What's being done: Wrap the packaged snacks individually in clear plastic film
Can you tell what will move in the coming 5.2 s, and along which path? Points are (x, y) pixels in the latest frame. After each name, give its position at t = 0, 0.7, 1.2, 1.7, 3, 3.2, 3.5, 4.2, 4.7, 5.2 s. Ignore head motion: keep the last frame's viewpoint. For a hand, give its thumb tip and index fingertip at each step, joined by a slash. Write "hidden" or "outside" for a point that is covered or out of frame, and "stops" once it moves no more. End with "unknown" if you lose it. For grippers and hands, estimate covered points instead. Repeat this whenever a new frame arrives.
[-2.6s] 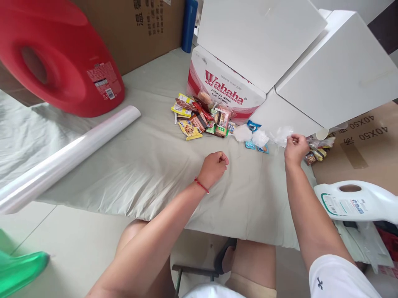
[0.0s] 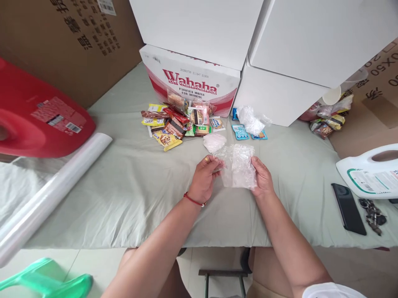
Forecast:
clear plastic film sheet: (239, 166) (235, 171) (236, 172) (230, 170) (223, 167) (231, 168) (241, 159) (236, 160) (243, 172) (244, 186)
left hand: (221, 160)/(216, 163) (217, 158)/(215, 163) (216, 157)/(215, 162) (209, 154)/(209, 158) (192, 146)/(189, 149) (199, 151)/(193, 150) (235, 170)/(231, 173) (246, 184)/(247, 183) (233, 178)/(232, 172) (214, 178)/(209, 173)
right hand: (252, 158)/(252, 161) (249, 159)/(245, 164) (249, 157)/(246, 157) (249, 159)/(250, 160) (259, 158)/(260, 159) (270, 161)/(270, 162) (259, 187)/(255, 185) (250, 179)/(249, 182) (266, 179)/(268, 182) (280, 198)/(281, 201)

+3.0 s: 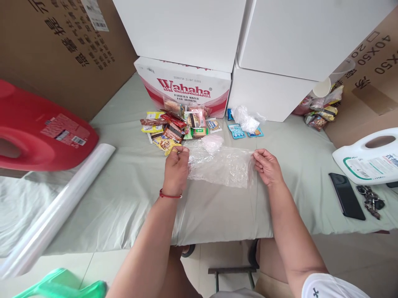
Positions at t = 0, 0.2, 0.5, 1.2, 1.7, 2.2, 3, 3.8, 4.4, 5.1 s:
clear plastic film sheet: (221, 166) (229, 166) (238, 157) (233, 158) (241, 169) (243, 182) (244, 194) (240, 196) (237, 184) (227, 181)
left hand: (190, 149)/(187, 152) (197, 153)/(192, 152) (232, 168)/(229, 171) (244, 180)/(245, 179) (231, 175)/(230, 170) (213, 177)/(208, 173) (216, 182)/(211, 177) (231, 181)/(226, 166) (220, 164)/(219, 175) (185, 157)/(183, 152)
right hand: (255, 155)/(256, 156) (265, 156)/(265, 158) (256, 182)/(252, 181) (247, 175)/(247, 179) (262, 174)/(265, 177) (277, 191)/(280, 194) (275, 198)/(268, 192) (245, 168)/(243, 170) (241, 160)/(245, 152) (245, 150)/(249, 153)

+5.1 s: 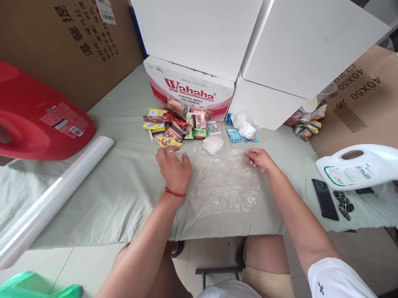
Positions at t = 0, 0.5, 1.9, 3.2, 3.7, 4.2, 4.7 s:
clear plastic film sheet: (224, 180) (228, 182) (234, 186) (232, 190) stops
green and brown snack packet: (199, 133) (199, 133) (199, 133) (197, 133) (198, 133) (230, 127) (237, 180)
left hand: (187, 155)/(184, 151) (219, 174)/(217, 162) (211, 174)/(213, 165) (218, 181)/(216, 167) (218, 181)/(216, 167) (217, 181)/(215, 167) (214, 178)/(215, 167)
right hand: (242, 152)/(245, 155) (246, 159)/(249, 153) (211, 234)/(204, 221) (195, 140)/(203, 129) (195, 143)/(200, 129) (226, 138)/(232, 128) (238, 188)/(236, 175)

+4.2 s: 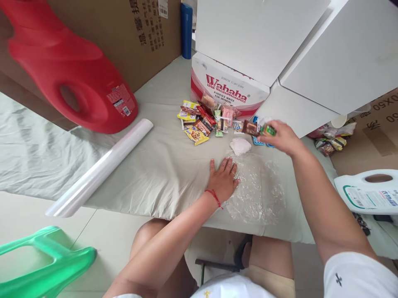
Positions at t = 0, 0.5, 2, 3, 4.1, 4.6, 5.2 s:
green and brown snack packet: (259, 129) (256, 181) (251, 180) stops
red sausage stick: (207, 116) (207, 116) (207, 116) (208, 114) (248, 172) stops
left hand: (239, 178)/(237, 165) (237, 175)/(237, 165) (237, 174)/(237, 163) (236, 174)/(237, 164) (232, 170)/(234, 160) (240, 201)/(242, 198) (227, 207)/(229, 211)
right hand: (255, 139)/(261, 131) (257, 188)/(256, 176) (252, 174)/(247, 165) (211, 118)/(219, 117) (261, 169)/(256, 168) (280, 222)/(277, 215) (277, 222)/(274, 218)

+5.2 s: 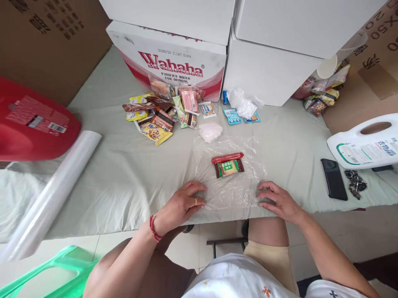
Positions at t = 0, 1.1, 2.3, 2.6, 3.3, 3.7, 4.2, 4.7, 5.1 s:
clear plastic film sheet: (228, 174) (229, 162) (230, 159) (229, 159) (235, 165) (234, 165) (233, 164) stops
left hand: (202, 203)/(206, 207) (199, 159)/(200, 161) (203, 156)/(200, 163) (205, 157)/(201, 164) (199, 152)/(196, 159) (194, 148)/(196, 160) (195, 146)/(198, 163) (198, 151)/(196, 162) (203, 156)/(200, 159)
right hand: (262, 202)/(259, 199) (251, 145)/(249, 146) (206, 130)/(211, 135) (206, 128)/(213, 134) (210, 165)/(210, 166) (211, 167)/(207, 166) (208, 157)/(212, 169) (206, 174)/(204, 174) (216, 179)/(210, 170)

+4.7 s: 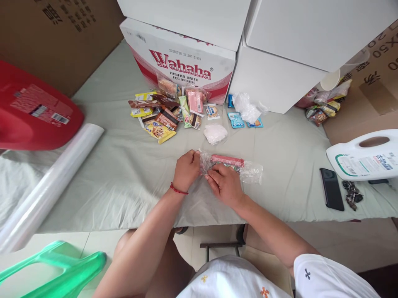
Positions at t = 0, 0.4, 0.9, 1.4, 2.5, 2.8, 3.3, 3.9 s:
clear plastic film sheet: (232, 168) (231, 168) (240, 169) (240, 170) (245, 179) (236, 173) (234, 171) (233, 169)
green and brown snack packet: (228, 168) (224, 171) (227, 168) (232, 170) (236, 176) (234, 177) (233, 176) (230, 172)
red sausage stick: (228, 160) (226, 161) (231, 159) (231, 159) (237, 165) (233, 162) (234, 162) (235, 165)
left hand: (201, 152)/(198, 163) (205, 158)/(202, 161) (219, 159)/(224, 161) (226, 166)/(228, 158) (234, 175)/(236, 166) (231, 176)/(236, 173) (227, 175)/(231, 173) (226, 168)/(218, 162)
right hand: (207, 176)/(205, 175) (217, 181)/(212, 172) (223, 179)/(216, 167) (263, 159)/(258, 156) (259, 183)/(260, 180) (249, 173)/(246, 170) (237, 165)/(237, 154) (235, 162)/(239, 152)

